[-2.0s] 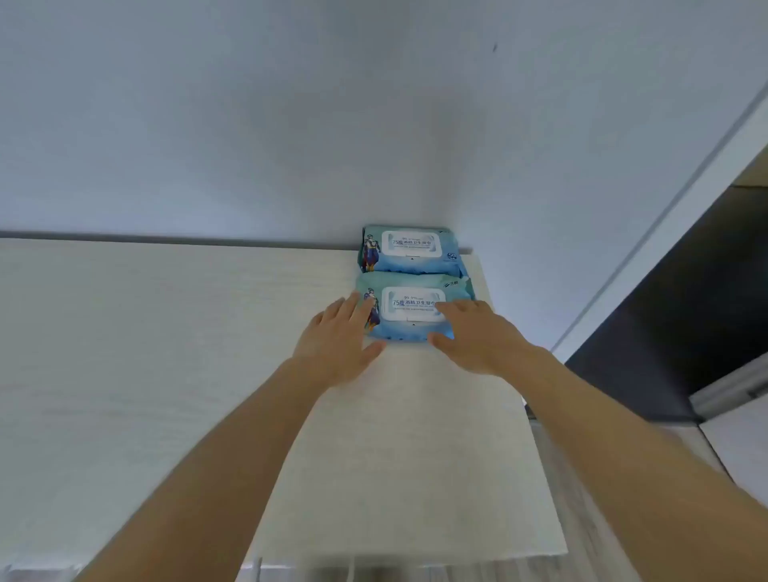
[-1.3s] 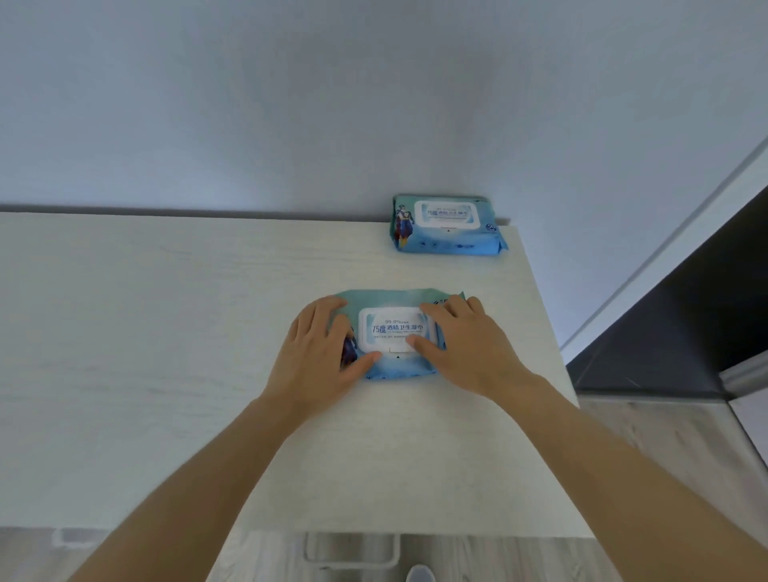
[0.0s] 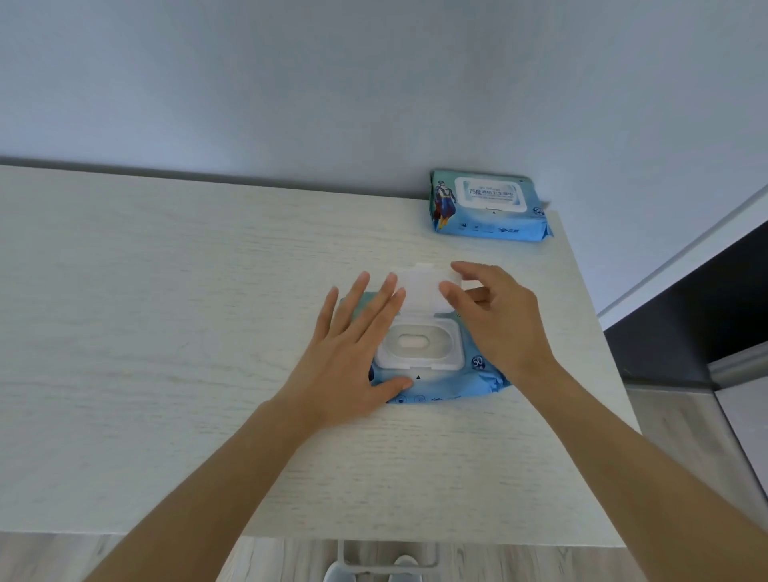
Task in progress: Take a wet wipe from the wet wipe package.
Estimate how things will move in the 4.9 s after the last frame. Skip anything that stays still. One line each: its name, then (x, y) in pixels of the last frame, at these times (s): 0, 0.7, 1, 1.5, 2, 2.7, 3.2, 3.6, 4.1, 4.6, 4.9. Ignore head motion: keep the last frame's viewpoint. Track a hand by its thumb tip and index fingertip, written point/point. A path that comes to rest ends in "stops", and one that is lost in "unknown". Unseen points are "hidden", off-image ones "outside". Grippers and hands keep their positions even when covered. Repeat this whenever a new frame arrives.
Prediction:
white wet wipe: hidden hidden hidden hidden hidden (412, 331) (414, 328) (411, 329) (425, 326) (447, 308) (445, 299)
left hand: (413, 373)/(399, 281) (413, 365)/(393, 287) (413, 366)/(393, 287) (414, 366)/(392, 287) (414, 358)/(391, 287) stops
right hand: (441, 281)/(450, 256) (431, 350)/(427, 340) (416, 341)/(420, 331) (421, 336)/(423, 335) (405, 331)/(411, 321) (407, 311)/(410, 310) (422, 301)/(422, 310) (411, 318)/(419, 313) (400, 334)/(413, 299) (452, 265)/(461, 273) (466, 245)/(475, 264)

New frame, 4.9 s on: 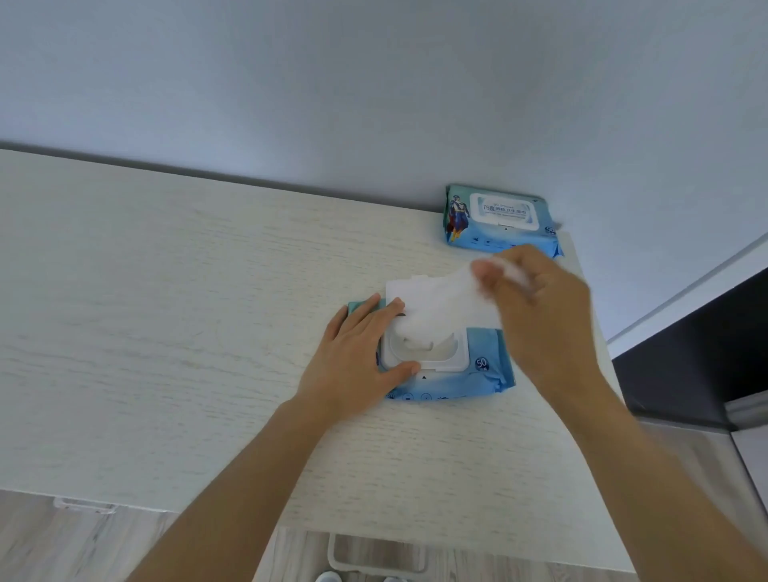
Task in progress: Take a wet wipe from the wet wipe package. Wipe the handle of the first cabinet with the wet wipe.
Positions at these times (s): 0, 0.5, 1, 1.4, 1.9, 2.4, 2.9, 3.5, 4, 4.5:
blue-green wet wipe package: (427, 349) (423, 348) (424, 349) (421, 345) (475, 299) stops
white wet wipe: (451, 304) (494, 371) (506, 369) (505, 366) (559, 332) (489, 334) (428, 383) (415, 369) (415, 378) (411, 394)
left hand: (418, 361)/(398, 294) (435, 333)/(402, 259) (432, 315)/(425, 289) (427, 397)/(424, 369) (479, 330)/(507, 257) (442, 306)/(444, 298) (379, 360)/(341, 384) (382, 369)/(387, 353) (401, 388)/(404, 375) (405, 381)/(393, 333)
right hand: (474, 254)/(481, 273) (470, 340)/(505, 319) (508, 322)/(530, 326) (514, 315)/(525, 318) (554, 297)/(566, 298) (529, 324)/(535, 317) (482, 359)/(481, 369) (433, 370)/(433, 358) (425, 384)/(422, 342) (416, 382)/(412, 351)

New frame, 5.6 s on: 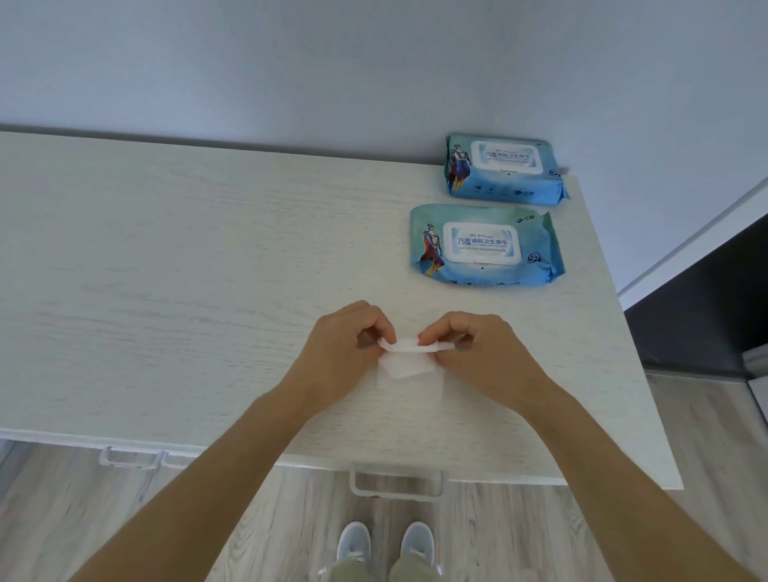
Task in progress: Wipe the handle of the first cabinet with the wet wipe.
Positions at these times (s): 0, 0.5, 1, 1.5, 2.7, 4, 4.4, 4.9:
white wet wipe: (410, 362) (403, 380) (416, 367) (420, 470) (384, 536) (448, 544) (443, 528) (437, 529)
left hand: (375, 348)/(389, 346) (391, 373)/(397, 360) (401, 344)/(402, 333) (408, 445)/(411, 448) (354, 452)/(337, 436) (376, 460)/(347, 425) (372, 450)/(340, 426) (391, 476)/(355, 422)
right hand: (433, 354)/(417, 345) (405, 373)/(409, 363) (417, 350)/(420, 346) (424, 446)/(406, 451) (371, 519)/(375, 516) (454, 547)/(456, 551) (445, 529)/(454, 522) (446, 526)/(450, 528)

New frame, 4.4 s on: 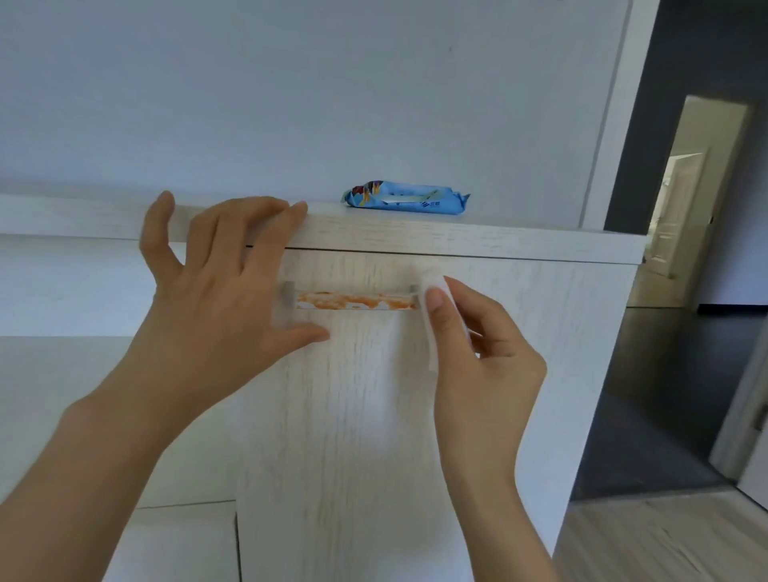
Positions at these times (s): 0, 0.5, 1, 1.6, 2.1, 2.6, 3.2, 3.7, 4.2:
white wet wipe: (431, 307) (423, 318) (425, 311) (427, 328) (411, 321) (408, 318) (400, 303) (401, 298) (402, 306)
left hand: (318, 335)/(278, 216) (347, 346)/(298, 214) (354, 337)/(303, 212) (357, 334)/(302, 211) (356, 336)/(303, 211) (361, 329)/(303, 209) (338, 341)/(288, 210) (342, 341)/(290, 209) (335, 337)/(284, 213)
right hand: (432, 293)/(439, 273) (431, 290)/(437, 282) (427, 297)/(430, 280) (439, 308)/(440, 297) (416, 303)/(420, 297) (415, 299)/(422, 297) (398, 304)/(408, 290) (401, 302)/(414, 293) (402, 306)/(414, 299)

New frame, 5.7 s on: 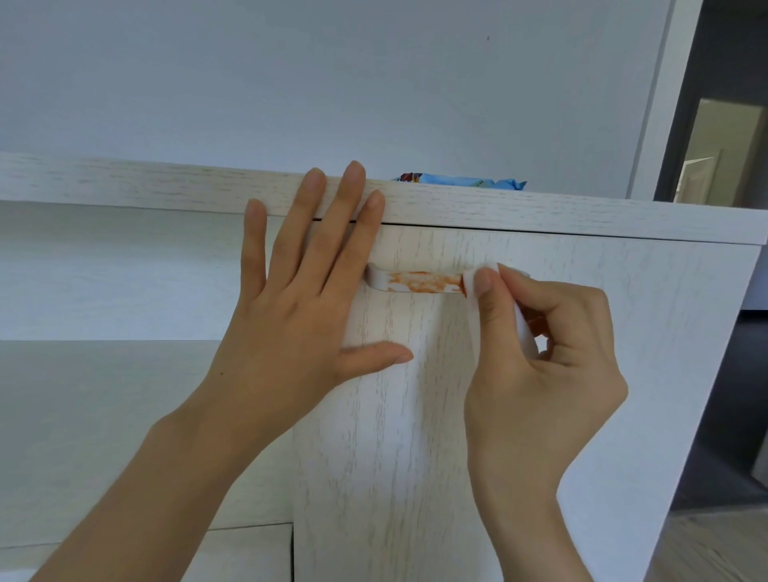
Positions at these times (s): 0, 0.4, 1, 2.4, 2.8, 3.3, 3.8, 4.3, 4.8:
white wet wipe: (478, 283) (467, 285) (458, 286) (447, 287) (444, 280) (451, 298) (424, 286) (431, 304) (405, 277)
left hand: (412, 333)/(360, 186) (414, 332)/(360, 186) (413, 334)/(364, 184) (407, 341)/(361, 190) (408, 338)/(361, 189) (403, 346)/(346, 179) (397, 344)/(336, 183) stops
right hand: (487, 281)/(490, 281) (476, 281)/(478, 284) (470, 286)/(491, 269) (460, 286)/(472, 267) (462, 278)/(461, 264) (469, 297)/(482, 279) (444, 283)/(445, 267) (446, 308)/(455, 290) (425, 276)/(424, 262)

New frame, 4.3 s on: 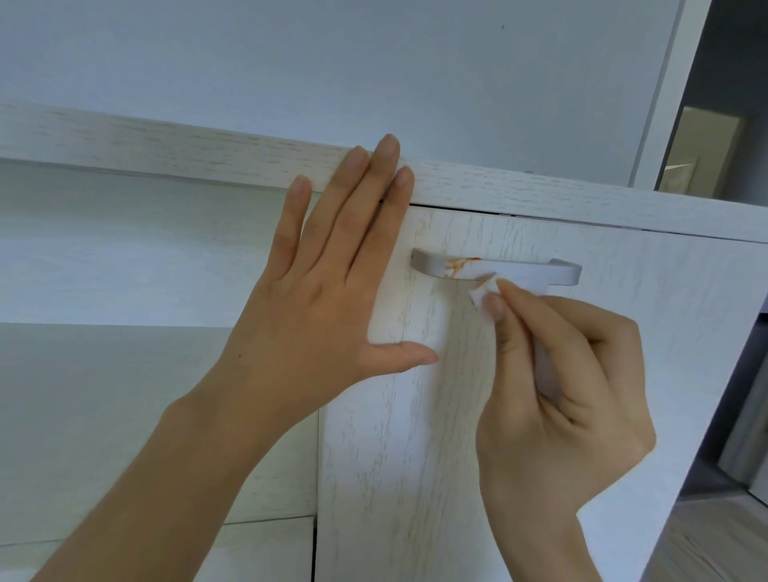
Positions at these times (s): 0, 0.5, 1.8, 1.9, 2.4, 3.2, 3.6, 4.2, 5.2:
white wet wipe: (486, 293) (460, 264) (439, 263) (477, 277) (409, 257) (476, 306) (483, 313) (507, 263) (436, 262)
left hand: (438, 334)/(383, 163) (434, 332)/(388, 159) (434, 331)/(386, 160) (433, 337)/(386, 160) (436, 311)/(387, 158) (432, 332)/(384, 160) (434, 328)/(385, 160) (437, 336)/(380, 165) (457, 314)/(384, 159)
right hand: (501, 298)/(514, 279) (482, 264)/(482, 249) (460, 277)/(457, 263) (496, 286)/(497, 276) (431, 262)/(426, 247) (459, 281)/(465, 270) (451, 266)/(464, 253) (514, 272)/(523, 260) (453, 274)/(455, 259)

